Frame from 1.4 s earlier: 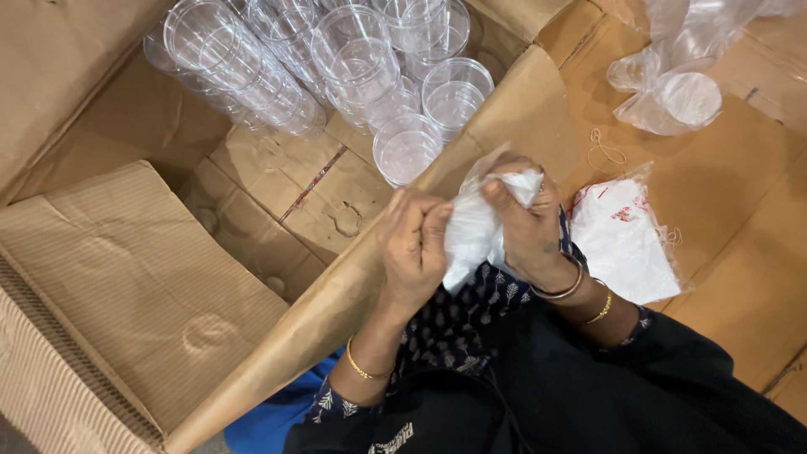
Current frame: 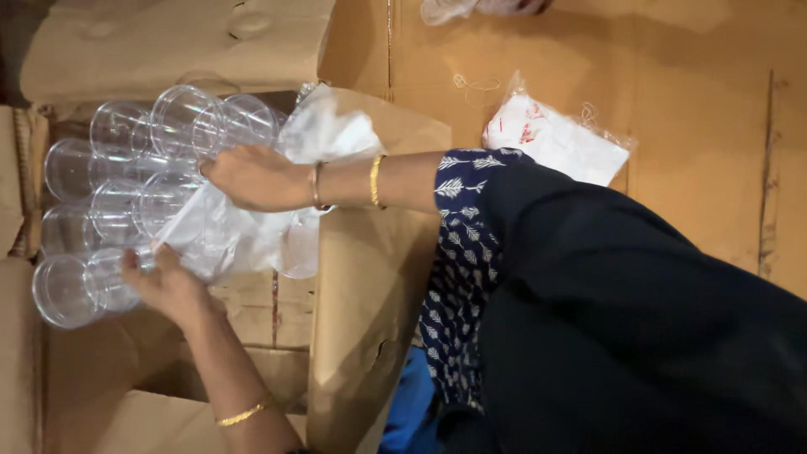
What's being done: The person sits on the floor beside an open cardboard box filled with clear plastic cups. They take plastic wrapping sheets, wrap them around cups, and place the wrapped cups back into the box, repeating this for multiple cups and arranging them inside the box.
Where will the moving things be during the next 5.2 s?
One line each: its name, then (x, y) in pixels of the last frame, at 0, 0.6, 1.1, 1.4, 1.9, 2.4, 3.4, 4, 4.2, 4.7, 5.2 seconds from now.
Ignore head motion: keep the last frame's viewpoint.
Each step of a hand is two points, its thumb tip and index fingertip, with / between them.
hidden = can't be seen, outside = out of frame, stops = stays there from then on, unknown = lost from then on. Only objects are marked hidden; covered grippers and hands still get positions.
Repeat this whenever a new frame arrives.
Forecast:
bunch of thin plastic bags: (322, 139) (349, 118) (480, 158) (481, 178) (489, 156) (566, 45) (426, 223) (410, 241) (411, 248) (439, 258) (365, 77)
clear plastic cup: (174, 212) (340, 300) (390, 251) (364, 250) (439, 289) (444, 117) hidden hidden hidden hidden hidden
thin plastic bag: (221, 233) (322, 267) (417, 254) (393, 260) (451, 283) (453, 116) hidden hidden hidden hidden hidden
thin plastic bag: hidden hidden hidden hidden hidden hidden hidden hidden hidden (381, 276) (261, 134)
left hand: (167, 248)/(133, 245) (278, 303)/(284, 240) (324, 256)/(330, 210) (305, 268)/(313, 224) (416, 305)/(405, 238) (416, 260)/(371, 220) (396, 258)/(385, 250) (394, 273)/(371, 266) (393, 275)/(381, 276) (343, 286)/(334, 278) (201, 149)/(173, 149)
right hand: (237, 181)/(221, 171) (270, 163)/(268, 169) (451, 213)/(411, 179) (437, 225)/(426, 201) (467, 191)/(452, 193) (481, 63)/(472, 45) (397, 217)/(402, 202) (389, 228)/(396, 225) (392, 228)/(391, 218) (383, 210)/(403, 216) (263, 78)/(268, 69)

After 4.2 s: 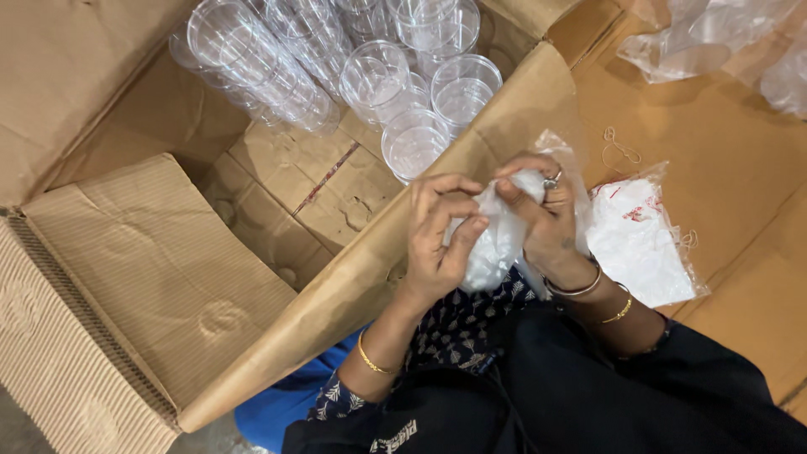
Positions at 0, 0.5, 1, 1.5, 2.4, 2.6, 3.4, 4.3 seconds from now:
bunch of thin plastic bags: (511, 214) (524, 241) (562, 64) (597, 59) (639, 2) (484, 64) (430, 107) outside
clear plastic cup: (429, 18) (429, 18) (429, 18) (452, 46) (594, 66) hidden hidden hidden
stack of clear plastic cups: (258, 66) (258, 66) (258, 66) (258, 66) (257, 67) (265, 65) (332, 45) (470, 63)
thin plastic bag: hidden (464, 217) (444, 41) (471, 86) (605, 61) hidden hidden hidden
left hand: (486, 220)/(477, 214) (434, 199)/(429, 187) (391, 13)/outside (406, 57)/(416, 24) (270, 63)/(187, 51) (231, 43)/(181, 74) (308, 72)/(291, 71) (317, 85)/(265, 57)
right hand: (501, 189)/(507, 181) (511, 168)/(518, 187) outside (532, 30)/(518, 32) outside (385, 18)/(396, 13) (390, 88)/(376, 42) outside

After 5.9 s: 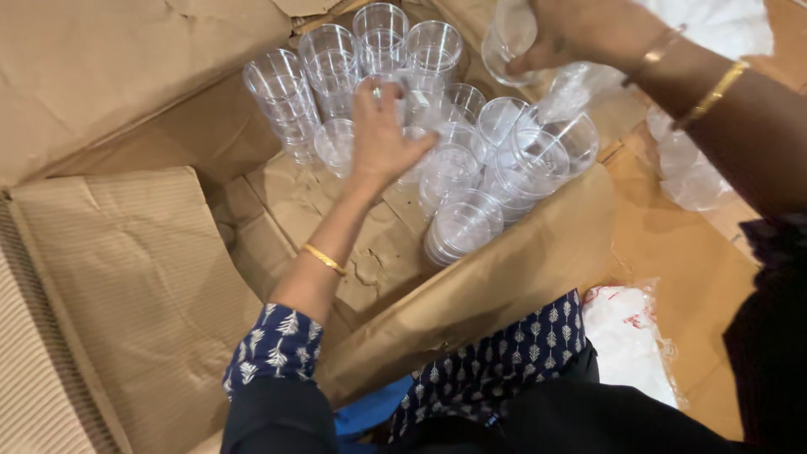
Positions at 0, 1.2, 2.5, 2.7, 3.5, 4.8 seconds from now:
bunch of thin plastic bags: (643, 44) (512, 57) (584, 271) (590, 289) (575, 303) (561, 330)
left hand: (435, 142)/(403, 98) (421, 131)/(390, 84) (496, 146)/(469, 87) (472, 118)/(442, 70) (545, 264)/(536, 253) (544, 268)/(542, 259)
right hand: (504, 90)/(522, 25) (439, 81)/(443, 43) (560, 246)/(555, 216) (592, 252)/(584, 247) (569, 251)/(598, 246) (569, 272)/(572, 254)

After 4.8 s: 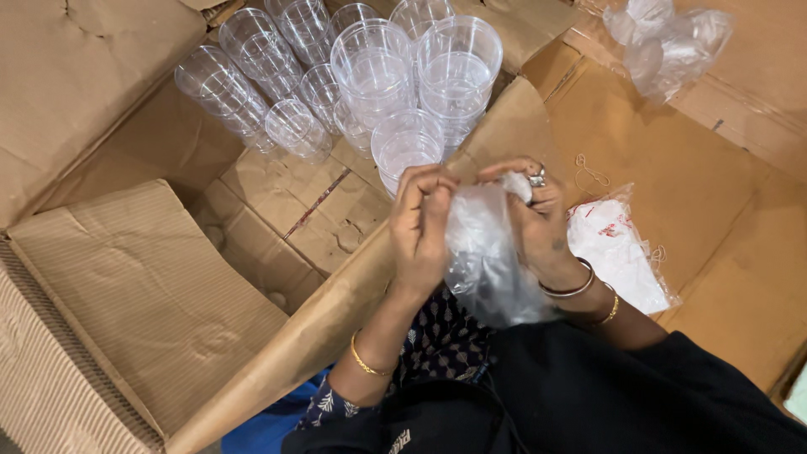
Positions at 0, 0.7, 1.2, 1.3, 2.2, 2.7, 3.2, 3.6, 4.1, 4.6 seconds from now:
bunch of thin plastic bags: (492, 246) (503, 237) (526, 252) (563, 238) (667, 107) (673, 175) (592, 185) (510, 221) (512, 232) (488, 244)
clear plastic cup: (458, 59) (458, 59) (458, 59) (458, 59) (535, 160) (570, 243) (552, 149) hidden hidden hidden
thin plastic bag: hidden hidden (475, 240) (481, 224) (527, 185) (565, 225) (545, 156) hidden hidden hidden
left hand: (454, 190)/(456, 182) (493, 214)/(484, 214) (430, 234)/(425, 211) (432, 221)/(425, 195) (475, 181)/(475, 106) (543, 242)/(549, 213) (525, 200)/(506, 152) (478, 205)/(466, 180) (474, 215)/(470, 197) (403, 205)/(399, 195)
right hand: (501, 192)/(495, 174) (508, 186)/(506, 194) (537, 202)/(565, 215) (555, 195)/(587, 201) (609, 126)/(596, 137) (596, 160)/(588, 153) (599, 162)/(617, 124) (516, 189)/(523, 179) (515, 193)/(541, 171) (520, 173)/(517, 185)

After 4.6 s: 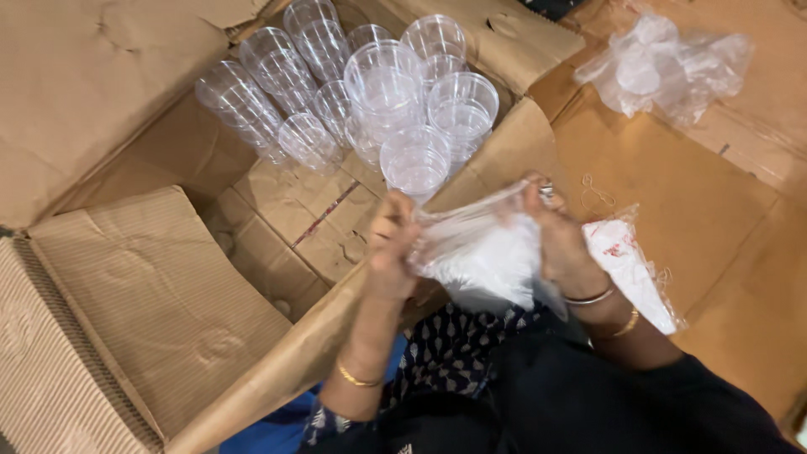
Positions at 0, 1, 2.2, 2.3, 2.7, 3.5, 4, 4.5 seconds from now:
bunch of thin plastic bags: (492, 259) (542, 96) (762, 128) (757, 119) (650, 424) (517, 293) (467, 267) (472, 267)
clear plastic cup: (385, 82) (427, 114) (671, 132) (693, 127) (789, 103) stops
thin plastic bag: (460, 233) (444, 129) (672, 124) (692, 120) (788, 102) stops
left hand: (409, 217)/(405, 208) (395, 123)/(379, 103) (378, 262)/(350, 222) (383, 276)/(344, 227) (365, 256)/(337, 222) (489, 317)/(468, 283) (438, 265)/(431, 249) (446, 260)/(437, 249)
right hand: (524, 190)/(521, 202) (477, 70)/(471, 66) (693, 59)/(701, 58) (690, 56)/(710, 53) outside (495, 262)/(501, 252) (467, 241)/(472, 233) (471, 238)/(479, 229)

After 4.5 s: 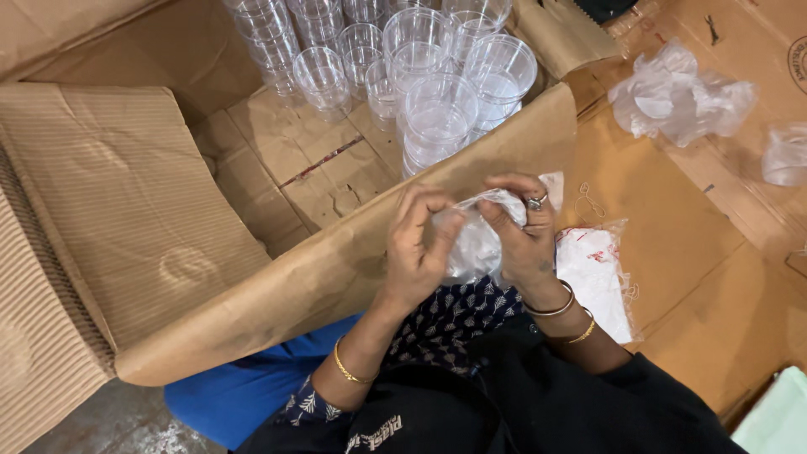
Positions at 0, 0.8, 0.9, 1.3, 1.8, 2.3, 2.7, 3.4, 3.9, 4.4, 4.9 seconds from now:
bunch of thin plastic bags: (482, 233) (477, 234) (476, 234) (478, 232) (473, 236) (481, 232) (476, 236) (490, 228) (493, 229) (498, 231) (517, 257)
left hand: (461, 219)/(453, 208) (443, 209)/(440, 210) (441, 207)/(439, 207) (445, 208)/(447, 222) (438, 207)/(436, 216) (457, 219)/(450, 211) (455, 217)/(445, 202) (440, 209)/(442, 213) (456, 218)/(450, 217) (465, 229)/(459, 223) (413, 200)/(416, 217)
right hand: (484, 207)/(495, 199) (490, 199)/(492, 184) (490, 201)/(492, 182) (500, 191)/(499, 194) (501, 191)/(498, 196) (484, 196)/(494, 183) (476, 209)/(488, 183) (478, 197)/(487, 191) (481, 200)/(492, 191) (485, 200)/(486, 197) (519, 219)/(523, 222)

